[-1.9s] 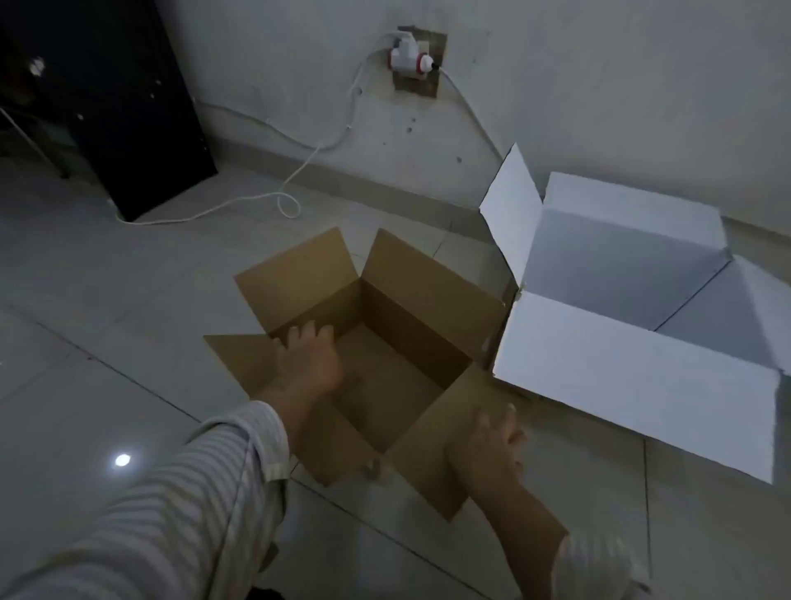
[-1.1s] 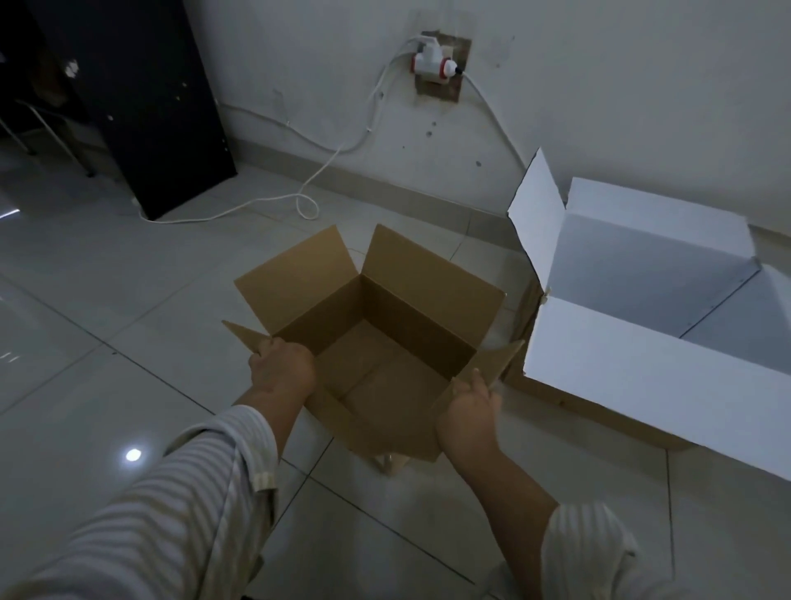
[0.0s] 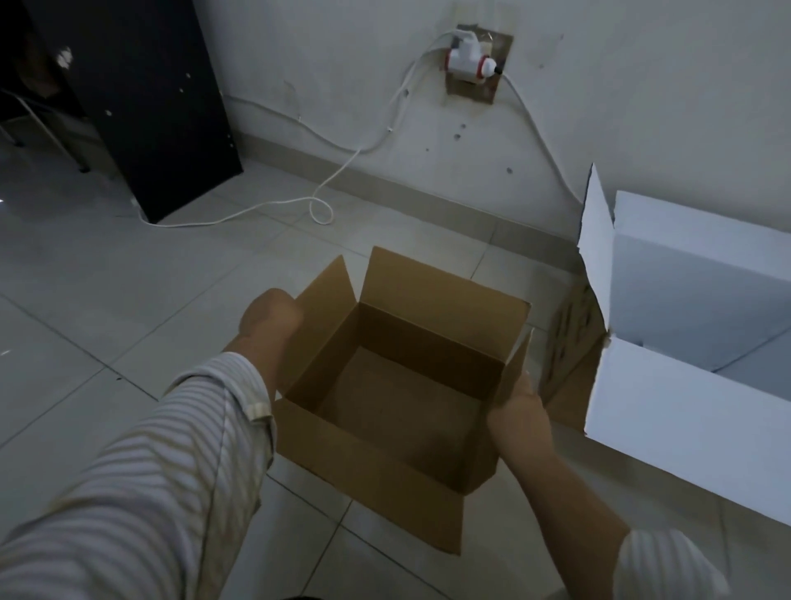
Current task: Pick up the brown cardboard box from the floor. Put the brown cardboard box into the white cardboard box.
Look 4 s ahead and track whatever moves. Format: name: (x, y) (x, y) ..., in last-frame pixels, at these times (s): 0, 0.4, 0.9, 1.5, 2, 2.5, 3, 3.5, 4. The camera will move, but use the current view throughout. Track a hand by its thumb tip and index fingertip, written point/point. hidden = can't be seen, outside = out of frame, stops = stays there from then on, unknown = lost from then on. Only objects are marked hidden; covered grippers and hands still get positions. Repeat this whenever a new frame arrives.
brown cardboard box: (393, 393) (405, 400) (420, 390) (590, 203) outside outside outside (766, 323) (743, 339)
left hand: (291, 306)/(287, 320) (308, 312)/(301, 319) (296, 310)/(289, 317) outside/(303, 53) outside outside (734, 165)/(703, 182) (657, 263)/(642, 266) (655, 292)/(650, 287)
right hand: (498, 407)/(514, 378) (503, 409)/(507, 386) (533, 374)/(529, 347) outside outside outside outside outside outside

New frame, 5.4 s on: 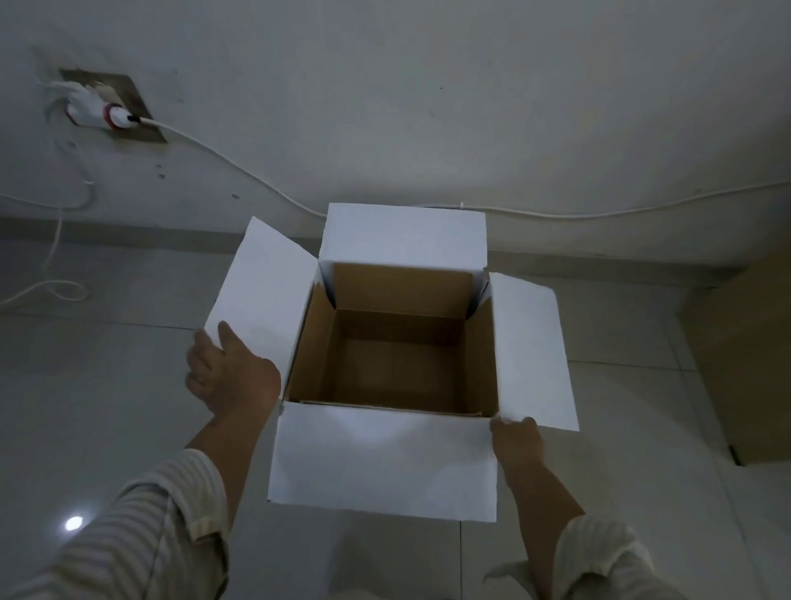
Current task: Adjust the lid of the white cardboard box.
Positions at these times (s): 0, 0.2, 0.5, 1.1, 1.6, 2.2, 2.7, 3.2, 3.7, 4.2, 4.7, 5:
brown cardboard box: (397, 350) (397, 350) (397, 350) (408, 345) (504, 353) (524, 355) (529, 357) (590, 352) (616, 354) (611, 349) (637, 348) (646, 347)
white cardboard box: (397, 350) (398, 349) (398, 345) (408, 346) (498, 354) (514, 355) (518, 352) (575, 347) (597, 347) (591, 341) (613, 339) (620, 338)
left hand: (252, 367)/(220, 329) (241, 362)/(195, 333) (250, 354)/(241, 329) (258, 352)/(269, 334) (373, 355)/(377, 339) (419, 385)/(392, 382) (427, 394)/(411, 391) (491, 377)/(472, 369) (513, 372)/(469, 358) (567, 401)/(556, 370) (597, 398)/(588, 368) (607, 398)/(598, 367)
right hand: (496, 423)/(508, 432) (493, 414)/(512, 418) (518, 398)/(548, 398) (532, 396)/(551, 384) (656, 403)/(638, 422) (655, 414)/(639, 423) (643, 430)/(645, 419) (712, 427)/(706, 420) (706, 420)/(729, 414) (671, 415)/(674, 401) (702, 412)/(704, 402) (710, 411)/(713, 403)

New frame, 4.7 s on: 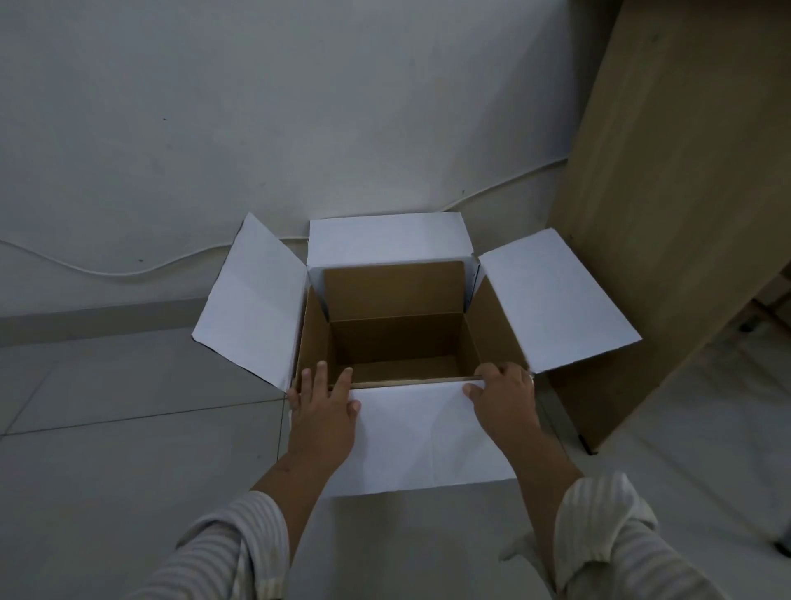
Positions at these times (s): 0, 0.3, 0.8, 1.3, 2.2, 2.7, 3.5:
brown cardboard box: (402, 332) (410, 328) (428, 324) stops
white cardboard box: (402, 335) (410, 332) (428, 327) (433, 325) (432, 329) (429, 330) (421, 332)
left hand: (353, 393)/(346, 362) (365, 390)/(357, 359) (383, 383)/(379, 353) (386, 382)/(383, 350) (386, 387)/(378, 352) (410, 409)/(389, 360) (402, 452)/(420, 401)
right hand: (468, 382)/(477, 373) (478, 379)/(487, 372) (496, 371)/(507, 364) (500, 369)/(509, 361) (490, 380)/(500, 352) (471, 385)/(490, 359) (485, 404)/(498, 395)

